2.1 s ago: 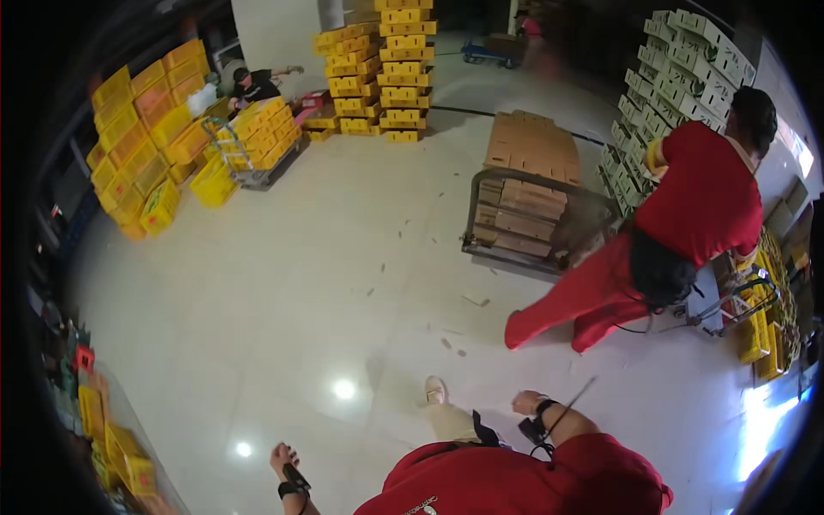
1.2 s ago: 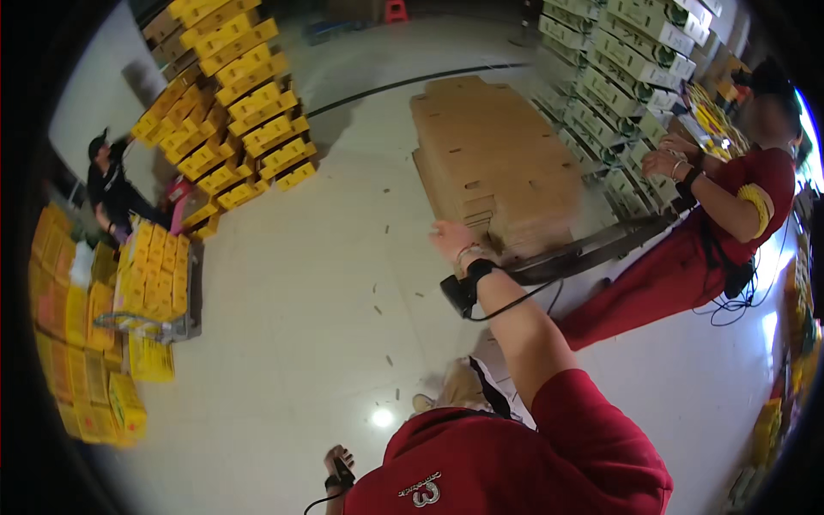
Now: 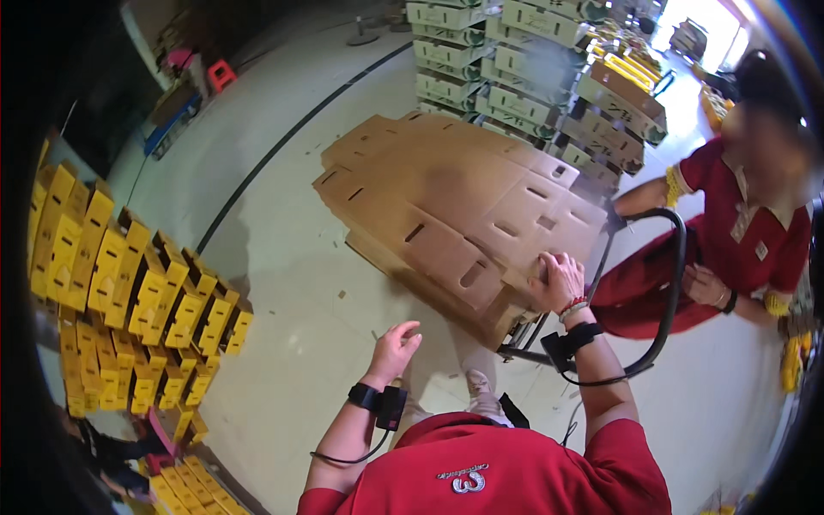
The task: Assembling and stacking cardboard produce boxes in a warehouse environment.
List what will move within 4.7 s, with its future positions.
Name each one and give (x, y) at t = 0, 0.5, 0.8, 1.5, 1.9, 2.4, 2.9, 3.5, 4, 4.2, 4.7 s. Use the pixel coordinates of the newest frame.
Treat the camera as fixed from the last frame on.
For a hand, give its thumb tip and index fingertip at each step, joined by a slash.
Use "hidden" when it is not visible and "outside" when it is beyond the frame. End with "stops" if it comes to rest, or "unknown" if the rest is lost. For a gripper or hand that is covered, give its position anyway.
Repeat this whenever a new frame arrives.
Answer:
die-cut cardboard mango box: (461, 206) (398, 208) (392, 230) (308, 259) (322, 252) (357, 249) (341, 231) (351, 237) (331, 238) (324, 233) (325, 218)
left hand: (419, 339)/(414, 325) (359, 270)/(355, 258) (205, 276)/(206, 272) (197, 289)/(198, 275) (198, 271)/(207, 265) (220, 229)/(238, 230) (241, 209)/(252, 207) (265, 203)/(271, 198) (207, 261)/(220, 243) (205, 274)/(218, 255) (211, 258)/(215, 246)
right hand: (532, 282)/(541, 257) (472, 357)/(485, 317) (500, 366)/(503, 346) (487, 305)/(497, 277) (525, 319)/(544, 283) (499, 276)/(492, 274) (448, 256)/(455, 245) (382, 233)/(401, 232) (467, 310)/(468, 272) (436, 328)/(459, 278) (370, 331)/(380, 293)

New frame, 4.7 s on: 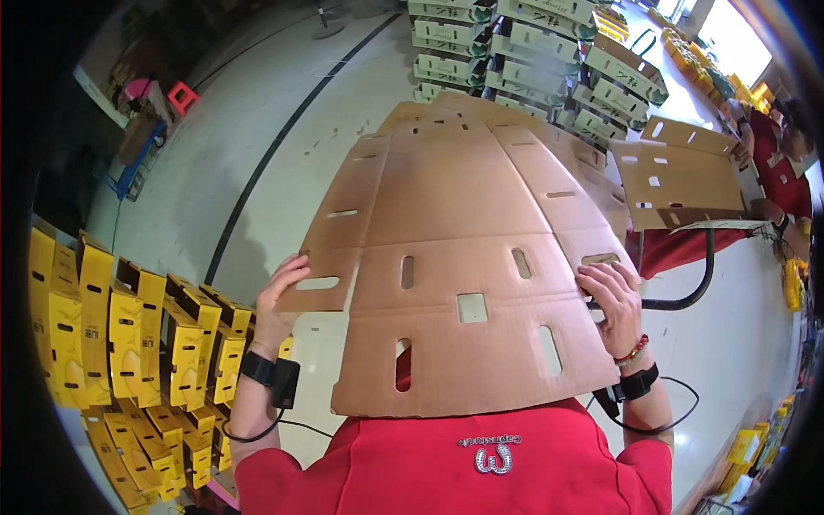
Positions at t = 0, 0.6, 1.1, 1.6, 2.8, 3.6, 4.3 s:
die-cut cardboard mango box: (457, 212) (465, 211) (460, 186) (510, 188) (481, 225) (469, 239) (473, 239)
left hand: (309, 291)/(311, 275) (333, 305)/(330, 296) (318, 267)/(307, 237) (379, 223)/(361, 219) (382, 220)/(346, 215) (384, 279)/(360, 280) (270, 236)/(284, 243)
right hand: (575, 312)/(585, 275) (550, 232)/(560, 255) (615, 210)/(584, 220) (665, 314)/(688, 298) (642, 274)/(613, 228) (588, 310)/(566, 279) (597, 255)/(594, 241)

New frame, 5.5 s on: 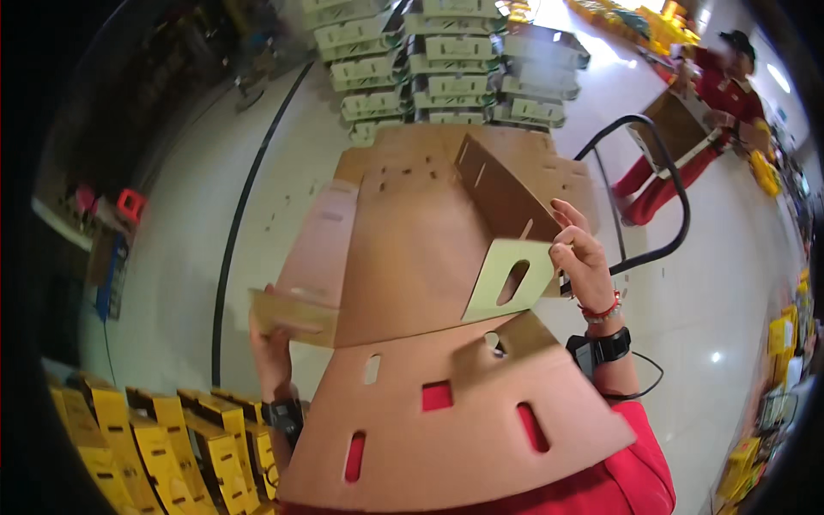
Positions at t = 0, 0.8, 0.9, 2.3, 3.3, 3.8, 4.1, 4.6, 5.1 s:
die-cut cardboard mango box: (412, 264) (418, 262) (420, 258) (435, 234) (441, 254) (440, 251) (438, 249) (433, 242) (442, 188)
left hand: (286, 321)/(267, 289) (367, 369)/(352, 326) (364, 362)/(356, 330) (423, 338)/(407, 339) (437, 357)/(448, 335) (441, 358)/(452, 344) (439, 358)/(449, 344) (477, 274)/(460, 265) (447, 187)/(446, 177)
right hand: (553, 250)/(554, 252) (543, 302)/(534, 295) (543, 299)/(533, 296) (500, 316)/(478, 307) (503, 323)/(485, 320) (514, 324)/(497, 324) (510, 326)/(497, 328) (503, 339)/(489, 335) (536, 264)/(522, 250)

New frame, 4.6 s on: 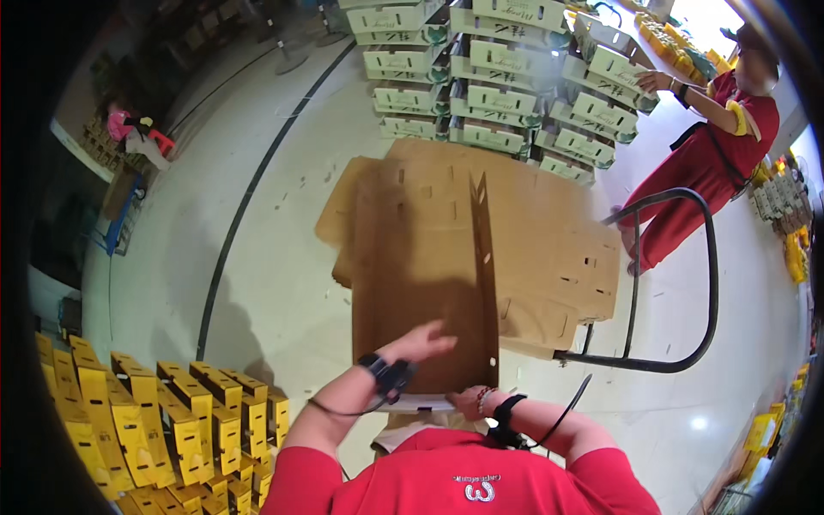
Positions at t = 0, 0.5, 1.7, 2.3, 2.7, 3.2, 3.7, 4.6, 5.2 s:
die-cut cardboard mango box: (422, 290) (418, 260) (446, 340) (488, 354) (476, 354) (490, 336) (475, 330) (510, 322) (500, 343)
left hand: (453, 351)/(442, 327) (430, 267)/(434, 249) (271, 317)/(295, 285) (422, 344)/(392, 310) (363, 407)/(384, 389) (361, 433)/(386, 385) (375, 362)/(386, 372) (437, 428)/(433, 411) (427, 455)/(440, 453)
right hand: (465, 413)/(454, 402) (510, 378)/(501, 356) (590, 394)/(597, 360) (576, 398)/(611, 386) (574, 469)/(581, 434) (595, 437)/(576, 439) (566, 423)/(617, 378) (542, 442)/(533, 424) (534, 474)/(509, 460)

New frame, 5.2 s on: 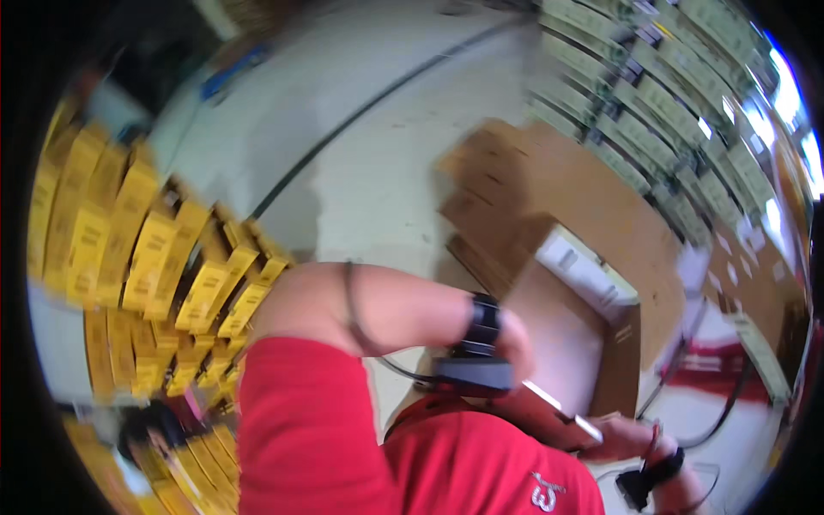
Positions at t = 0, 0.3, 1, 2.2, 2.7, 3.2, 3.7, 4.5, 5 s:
die-cut cardboard mango box: (564, 341) (548, 346) (538, 340) (528, 488) (544, 459) stops
die-cut cardboard mango box: (566, 212) (566, 212) (566, 212) (566, 212) (660, 270) (668, 196) (631, 244) (605, 335) (555, 333)
left hand: (509, 398)/(510, 403) (478, 414)/(495, 407) (458, 380)/(468, 399) (524, 401)/(525, 393) (506, 259)/(499, 258) (535, 300)/(533, 303) (558, 301)/(540, 251) (436, 257)/(460, 244) (434, 240)/(452, 230)
right hand: (576, 459)/(562, 436) (553, 443)/(541, 420) (491, 429)/(474, 407) (498, 497)/(508, 490) (601, 373)/(608, 375) (621, 349)/(627, 356) (641, 367)/(640, 353) (674, 406)/(683, 395) (649, 416)/(653, 402)

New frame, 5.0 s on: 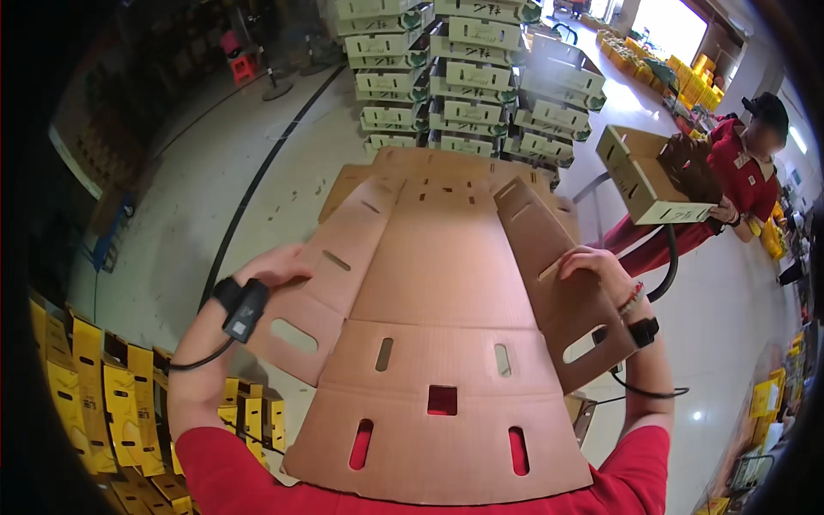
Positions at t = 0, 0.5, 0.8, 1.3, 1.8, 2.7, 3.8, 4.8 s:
die-cut cardboard mango box: (444, 283) (443, 297) (442, 275) (438, 282) (441, 285) (447, 232) (459, 241) (469, 237)
left hand: (316, 270)/(327, 260) (278, 280)/(293, 259) (253, 265)/(272, 223) (378, 304)/(365, 251) (344, 340)/(361, 313) (413, 279)/(392, 258) (442, 326)/(455, 311) (465, 330)/(475, 320)
right hand: (571, 287)/(565, 276) (569, 321)/(568, 281) (597, 303)/(598, 290) (509, 336)/(529, 323) (521, 387)/(512, 360) (480, 311)/(478, 273) (489, 318)/(472, 311) (468, 287)/(465, 274)

